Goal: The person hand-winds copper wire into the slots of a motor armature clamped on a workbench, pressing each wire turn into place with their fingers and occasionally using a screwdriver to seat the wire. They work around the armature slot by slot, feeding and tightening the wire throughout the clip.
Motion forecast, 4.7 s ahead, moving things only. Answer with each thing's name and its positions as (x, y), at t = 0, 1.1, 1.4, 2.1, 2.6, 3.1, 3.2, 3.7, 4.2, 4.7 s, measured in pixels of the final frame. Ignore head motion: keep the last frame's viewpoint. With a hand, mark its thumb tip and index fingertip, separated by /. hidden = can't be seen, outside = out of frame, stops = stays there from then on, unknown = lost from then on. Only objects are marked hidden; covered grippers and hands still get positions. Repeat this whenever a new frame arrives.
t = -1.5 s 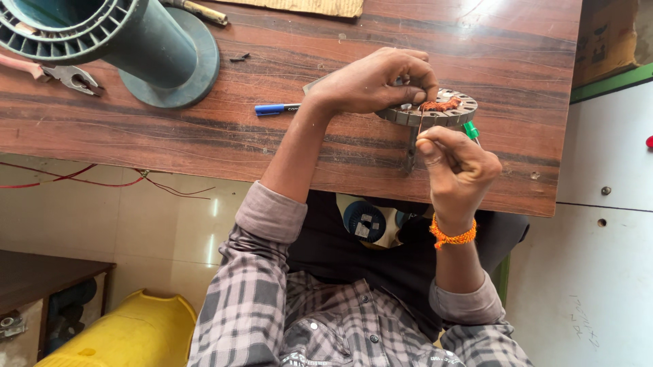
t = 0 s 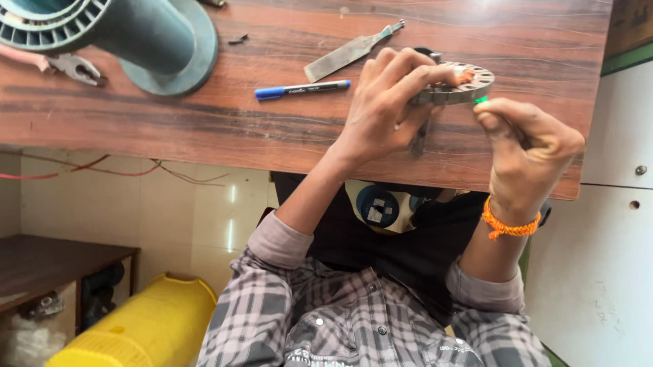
round slotted metal motor armature: (451, 84) (440, 91) (438, 91) (437, 86) (440, 85) (437, 88) (437, 86) (422, 92) (432, 88) (437, 87)
left hand: (436, 106)/(455, 72) (443, 74)/(447, 74) (433, 86)/(437, 84) (430, 114)/(445, 81) (431, 109)/(444, 76) (430, 114)/(457, 54) (442, 120)/(443, 23) (430, 83)/(432, 82) (425, 87)/(428, 79) (430, 111)/(440, 81)
right hand: (481, 106)/(486, 104) (470, 42)/(477, 42) (431, 111)/(439, 106) (452, 130)/(456, 129) (455, 94)/(462, 84) (454, 49)/(453, 43) (448, 40)/(450, 35) (446, 73)/(450, 68) (425, 132)/(428, 127) (475, 128)/(474, 123)

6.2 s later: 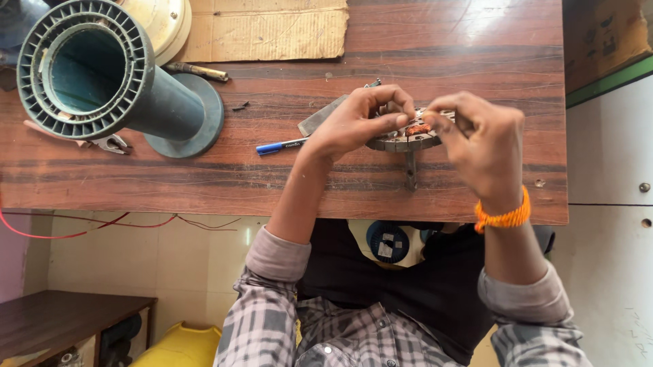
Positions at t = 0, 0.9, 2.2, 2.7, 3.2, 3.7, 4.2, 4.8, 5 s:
round slotted metal motor armature: (410, 131) (415, 126) (412, 132) (415, 131) (413, 130) (422, 128) (424, 125) (416, 124) (416, 124)
left hand: (410, 122)/(410, 119) (416, 131)/(414, 109) (415, 153)/(415, 92) (420, 150)/(416, 91) (421, 147)/(416, 87) (423, 144)/(419, 83) (425, 111)/(434, 108) (413, 119)/(422, 110) (412, 111)/(419, 104)
right hand: (428, 108)/(431, 108) (433, 161)/(433, 155) (430, 137)/(436, 131) (427, 115)/(432, 111) (425, 113)/(432, 109) (430, 77)/(433, 77) (445, 76)/(454, 77) (408, 162)/(413, 159) (426, 167)/(421, 162)

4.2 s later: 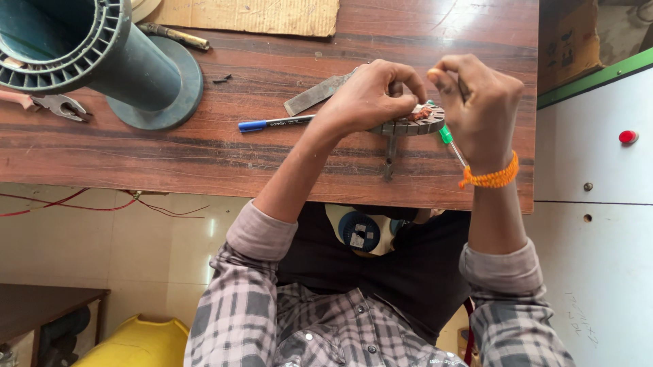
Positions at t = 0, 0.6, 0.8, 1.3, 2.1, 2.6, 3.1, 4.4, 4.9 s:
thin copper wire: hidden (394, 131) (395, 130) hidden hidden hidden hidden (411, 126) (401, 143)
left hand: (409, 102)/(416, 101) (398, 109)/(407, 101) (398, 101)/(405, 95) (402, 149)/(410, 112) (401, 137)/(409, 106) (401, 139)/(410, 108) (425, 101)/(418, 75) (405, 114)/(411, 109) (409, 120)/(414, 105)
right hand: (432, 68)/(441, 70) (390, 152)/(395, 149) (406, 159)/(401, 153) (445, 139)/(445, 137) (436, 136)/(439, 131) (435, 95)/(437, 95) (432, 59)/(438, 58) (412, 137)/(422, 138) (393, 168)/(394, 168)

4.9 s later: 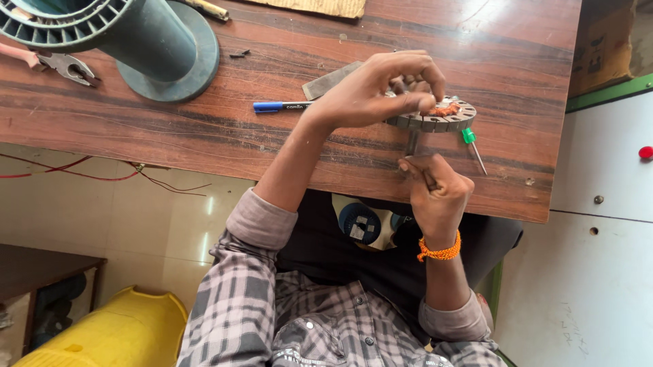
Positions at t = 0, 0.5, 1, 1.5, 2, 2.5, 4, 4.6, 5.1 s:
left hand: (434, 113)/(439, 97) (408, 134)/(439, 105) (421, 127)/(443, 73) (425, 130)/(447, 81) (420, 126)/(451, 68) (420, 123)/(452, 66) (418, 125)/(451, 55) (450, 101)/(431, 5) (423, 101)/(433, 98)
right hand: (408, 161)/(409, 161) (472, 141)/(478, 141) (463, 111)/(470, 109) (467, 108)/(474, 111) (464, 114)/(473, 116) (459, 110)/(465, 108) (456, 76)/(458, 74) (453, 49)/(459, 47) (460, 82)/(468, 78)

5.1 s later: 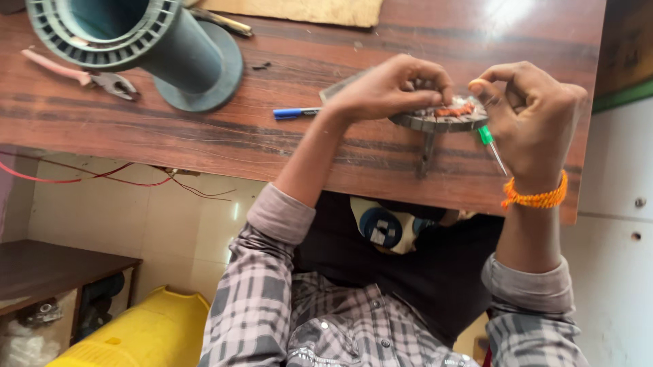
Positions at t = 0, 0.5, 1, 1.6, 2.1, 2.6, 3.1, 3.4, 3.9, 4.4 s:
round slotted metal motor armature: (439, 112) (441, 112) (439, 113) (429, 131) (427, 141) (425, 137) (423, 135) (424, 133) (438, 128) (444, 127)
left hand: (440, 105)/(451, 101) (436, 108)/(443, 102) (424, 160)/(458, 115) (415, 169)/(450, 136) (411, 184)/(446, 156) (412, 171)/(442, 143) (408, 172)/(441, 139) (405, 168)/(441, 138) (420, 160)/(440, 125) (427, 151)/(448, 119)
right hand: (478, 85)/(485, 81) (429, 144)/(434, 144) (439, 161)/(443, 164) (436, 181)/(437, 186) (429, 191)/(432, 184) (418, 181)/(424, 170) (420, 181)/(425, 185) (423, 187)/(428, 190) (447, 178)/(454, 171) (469, 119)/(475, 121)

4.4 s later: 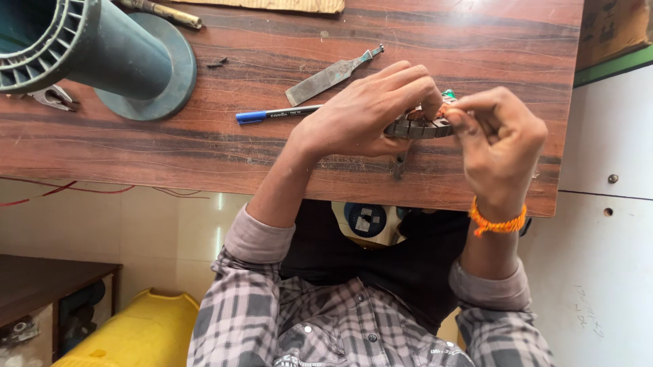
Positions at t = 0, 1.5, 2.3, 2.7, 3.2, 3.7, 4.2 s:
left hand: (406, 142)/(426, 109) (403, 155)/(438, 88) (415, 136)/(422, 99) (441, 102)/(431, 70) (405, 110)/(408, 100) (411, 158)/(431, 101) (413, 127)/(422, 100)
right hand: (448, 108)/(454, 109) (430, 155)/(429, 146) (444, 95)/(450, 94) (450, 66)/(454, 70) (412, 141)/(422, 138) (424, 158)/(424, 158) (438, 121)/(446, 122)

